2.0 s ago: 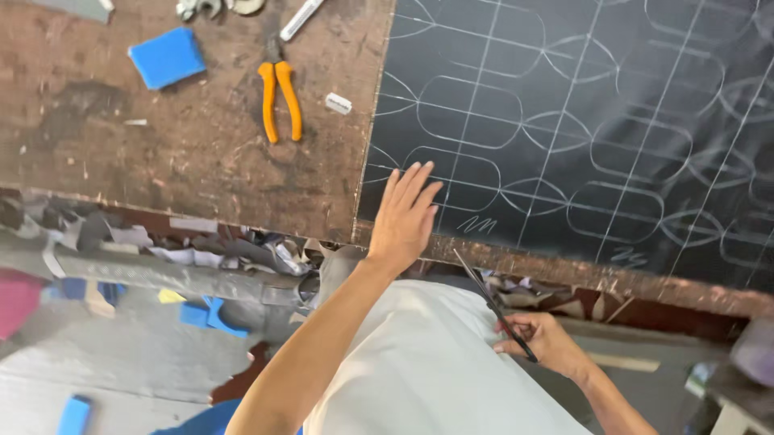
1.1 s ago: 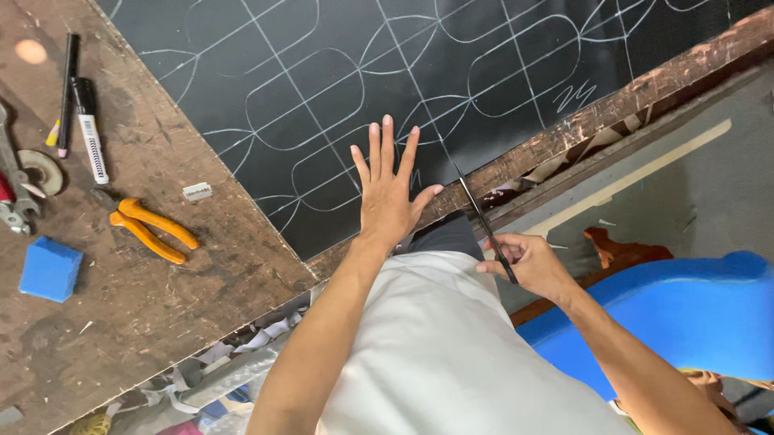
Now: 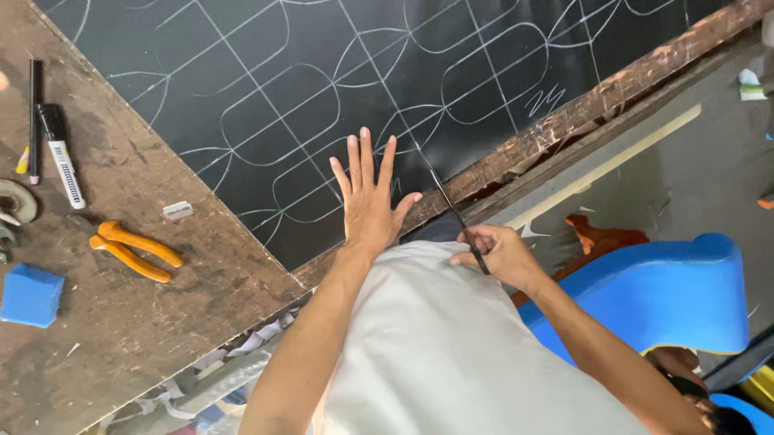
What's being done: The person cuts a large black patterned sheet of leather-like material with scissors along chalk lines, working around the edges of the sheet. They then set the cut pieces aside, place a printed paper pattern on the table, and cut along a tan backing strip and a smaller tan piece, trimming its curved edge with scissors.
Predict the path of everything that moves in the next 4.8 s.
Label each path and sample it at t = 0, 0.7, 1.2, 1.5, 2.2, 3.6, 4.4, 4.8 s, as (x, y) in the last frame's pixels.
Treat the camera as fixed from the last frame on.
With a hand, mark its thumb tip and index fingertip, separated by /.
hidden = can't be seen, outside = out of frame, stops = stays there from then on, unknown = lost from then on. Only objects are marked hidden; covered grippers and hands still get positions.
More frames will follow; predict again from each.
black scissors with red-trimmed handles: (456, 214) (444, 191) (435, 168) (427, 153) (408, 110) outside outside outside
left hand: (421, 195)/(392, 137) (423, 197)/(394, 136) (423, 198)/(398, 136) (420, 198)/(399, 136) (425, 196)/(402, 136) (430, 200)/(409, 144) stops
right hand: (453, 263)/(462, 247) (438, 238)/(447, 221) (427, 214)/(436, 201) (421, 199)/(429, 186) (399, 159)/(409, 150) (315, 9)/(334, 7) outside outside

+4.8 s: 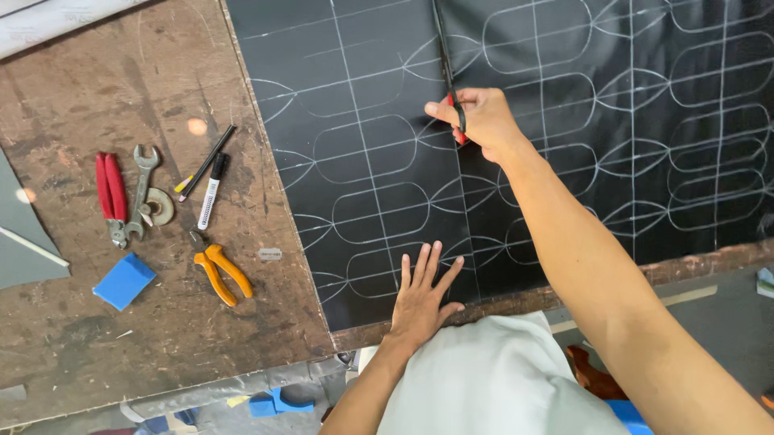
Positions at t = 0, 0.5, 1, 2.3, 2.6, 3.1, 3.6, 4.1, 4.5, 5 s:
black scissors with red-trimmed handles: (449, 74) (582, 247) (631, 326) (616, 302) (613, 293) (615, 272) (620, 249) (618, 224) (620, 198) (625, 175)
left hand: (464, 308)/(461, 257) (464, 301)/(454, 254) (595, 254)/(588, 215) (605, 269)/(594, 210) (604, 269)/(592, 210) (604, 270)/(592, 211) (604, 269)/(589, 210) (603, 270)/(584, 212) (603, 271)/(586, 214) (598, 271)/(621, 233)
right hand: (414, 98)/(428, 104) (561, 279)/(566, 272) (632, 364)/(625, 351) (606, 344)/(611, 332) (601, 329)/(607, 317) (602, 307)/(609, 298) (608, 286)/(612, 280) (604, 256)/(607, 249) (604, 231)/(605, 223) (608, 209)/(610, 204)

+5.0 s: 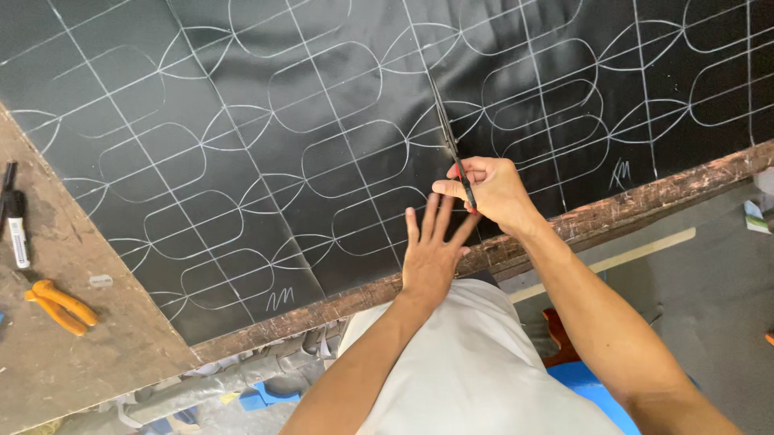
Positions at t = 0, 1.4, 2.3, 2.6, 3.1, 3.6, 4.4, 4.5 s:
black scissors with red-trimmed handles: (452, 146) (415, 34) outside outside (498, 111) (658, 246) (647, 230) (647, 228)
left hand: (467, 249)/(477, 207) (474, 277)/(490, 230) (473, 278)/(492, 231) (474, 277)/(490, 229) (475, 242)/(471, 208) (602, 181)/(591, 144) (620, 181)/(589, 143) (621, 181)/(588, 143)
right hand: (437, 186)/(447, 179) (386, 70)/(405, 68) (367, 23)/(388, 23) (360, 20)/(381, 18) (494, 163)/(514, 153) (667, 287)/(661, 277) (637, 269)/(642, 257) (636, 268)/(643, 256)

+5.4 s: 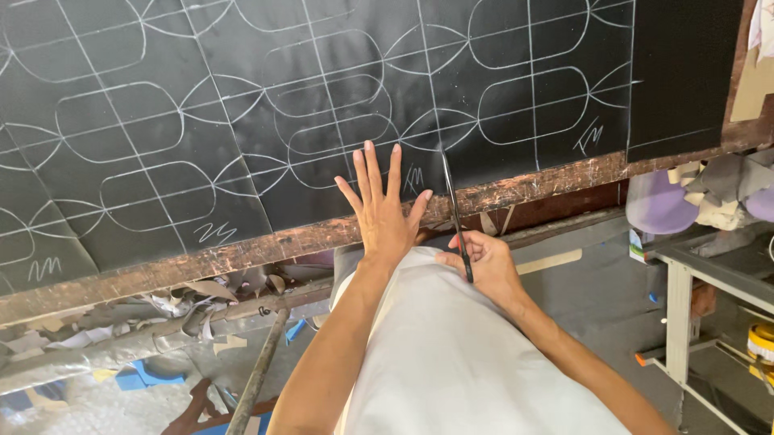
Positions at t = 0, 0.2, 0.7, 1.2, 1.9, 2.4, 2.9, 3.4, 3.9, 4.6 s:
black scissors with red-trimmed handles: (456, 219) (454, 207) (449, 177) (446, 150) (439, 113) (433, 72) (425, 22) outside outside outside
left hand: (429, 193)/(395, 146) (429, 193)/(394, 146) (428, 192)/(393, 145) (425, 196)/(401, 147) (431, 201)/(416, 155) (431, 222)/(456, 183) (442, 236)/(457, 191) (441, 245)/(459, 200) (443, 248)/(459, 204) (449, 243)/(461, 203)
right hand: (438, 260)/(450, 252) (437, 248)/(448, 236) (432, 217)/(443, 209) (428, 187)/(438, 181) (419, 154)/(431, 152) (414, 120)/(425, 117) (404, 69)/(419, 69) (393, 11)/(407, 14) outside outside

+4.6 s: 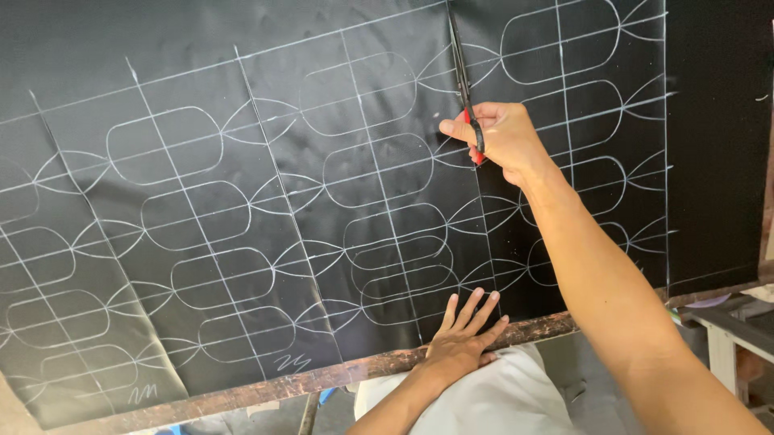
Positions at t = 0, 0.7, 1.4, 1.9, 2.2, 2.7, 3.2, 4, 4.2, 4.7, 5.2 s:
black scissors with red-trimmed handles: (466, 93) (462, 83) (720, 11) outside outside outside outside outside outside outside outside
left hand: (498, 361)/(507, 320) (497, 349)/(502, 320) (627, 76)/(622, 40) (649, 57)/(645, 10) (640, 68)/(641, 15) (640, 67)/(642, 15) (638, 68)/(642, 14) (641, 67)/(643, 12) (643, 67)/(644, 13) (648, 67)/(645, 10) (655, 62)/(647, 8)
right hand: (442, 125)/(455, 128) (431, 122)/(445, 126) (727, 57)/(720, 60) outside outside outside outside outside outside outside (603, 2)/outside

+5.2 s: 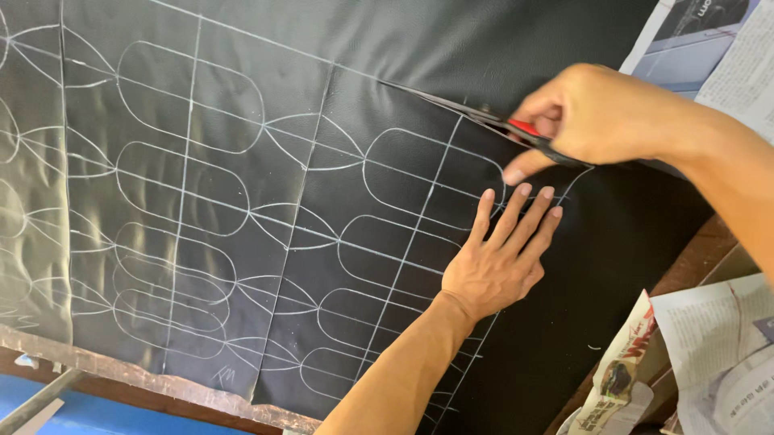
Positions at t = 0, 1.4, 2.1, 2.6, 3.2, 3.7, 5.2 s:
black scissors with red-trimmed handles: (498, 123) (430, 84) (404, 73) (340, 54) (254, 23) (221, 11) (220, 8)
left hand: (538, 259)/(556, 208) (341, 174)/(336, 115) (348, 172)/(338, 116) (351, 173)/(341, 116) (353, 175)/(343, 118) (352, 174)/(343, 120) (127, 89)/(114, 33)
right hand: (505, 180)/(522, 145) (438, 141)/(458, 106) (413, 134)/(433, 101) (352, 116)/(370, 82) (275, 83)/(300, 49) (242, 76)/(262, 34) (223, 73)/(254, 37)

